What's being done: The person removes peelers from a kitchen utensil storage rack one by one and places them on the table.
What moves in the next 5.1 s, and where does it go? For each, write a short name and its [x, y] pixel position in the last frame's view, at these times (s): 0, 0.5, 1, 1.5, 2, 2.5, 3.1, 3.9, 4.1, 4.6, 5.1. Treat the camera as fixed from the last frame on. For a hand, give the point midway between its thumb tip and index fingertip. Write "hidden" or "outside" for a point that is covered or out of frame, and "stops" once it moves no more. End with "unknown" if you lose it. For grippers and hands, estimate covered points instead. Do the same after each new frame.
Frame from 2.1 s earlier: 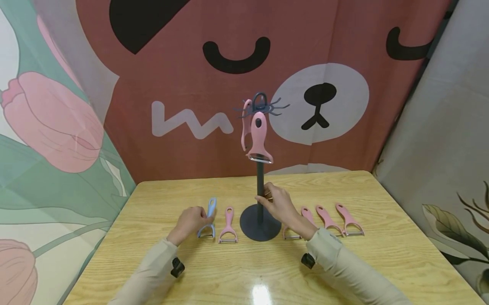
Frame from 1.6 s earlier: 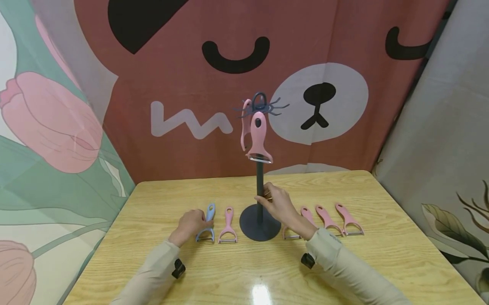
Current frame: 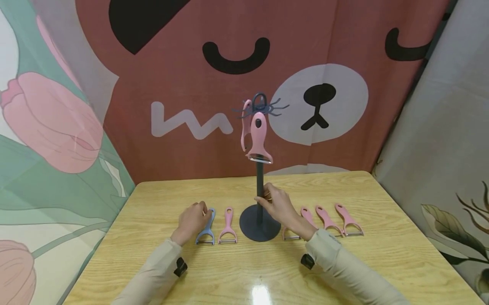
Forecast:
pink peeler: [258, 140] [258, 140] [258, 140] [258, 140] [258, 140] [258, 140] [258, 140] [258, 140] [258, 140] [258, 140] [247, 140]
left hand: [210, 214] [217, 203] [222, 194] [226, 187] [228, 182] [230, 173] [230, 165] [231, 152] [232, 149] [242, 145] [252, 147]

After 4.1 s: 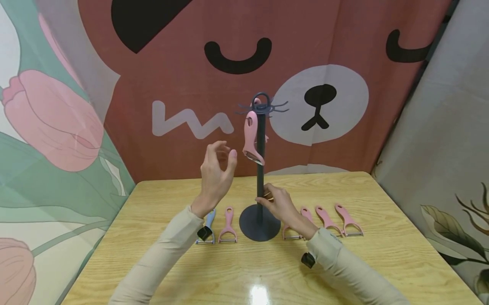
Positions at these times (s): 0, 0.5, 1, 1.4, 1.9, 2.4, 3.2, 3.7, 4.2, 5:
pink peeler: [251, 138] [251, 138] [251, 138] [251, 138] [251, 137] [250, 137] [248, 135] [246, 135] [241, 136] [227, 145]
left hand: [233, 148] [243, 145] [253, 146] [254, 148] [255, 148] [253, 147] [253, 145] [252, 144] [246, 144] [232, 153]

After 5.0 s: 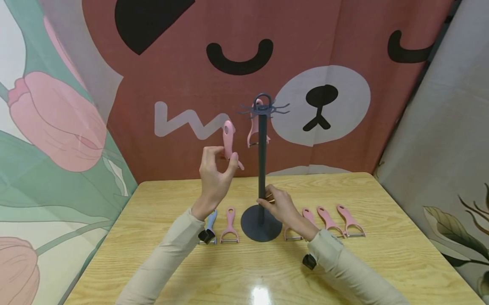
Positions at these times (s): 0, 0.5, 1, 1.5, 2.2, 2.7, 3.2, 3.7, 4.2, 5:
pink peeler: [228, 145] [224, 152] [217, 158] [213, 166] [205, 179] [200, 187] [199, 193] [198, 200] [197, 209] [194, 220]
left hand: [234, 153] [229, 159] [220, 166] [217, 174] [208, 185] [203, 193] [201, 199] [201, 205] [199, 213] [194, 223]

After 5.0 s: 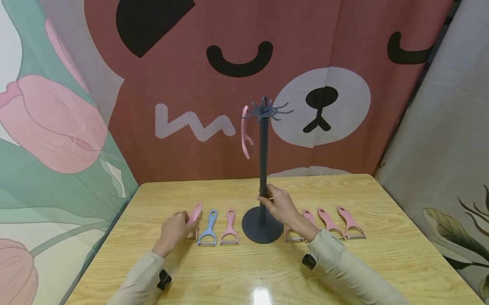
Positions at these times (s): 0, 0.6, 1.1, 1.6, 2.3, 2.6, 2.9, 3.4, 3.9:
left hand: [194, 225] [193, 229] [191, 220] [207, 199] [228, 175] [233, 169] [235, 162] [241, 146] [249, 144]

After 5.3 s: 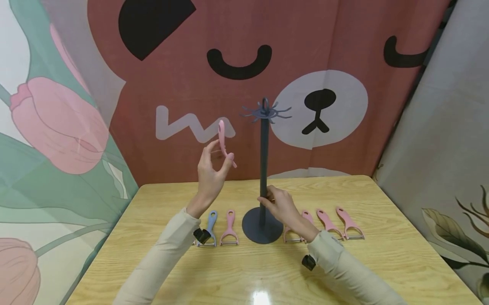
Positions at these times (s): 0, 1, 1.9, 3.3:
pink peeler: [223, 144] [210, 167] [188, 186] [174, 223]
left hand: [229, 149] [214, 170] [191, 187] [175, 225]

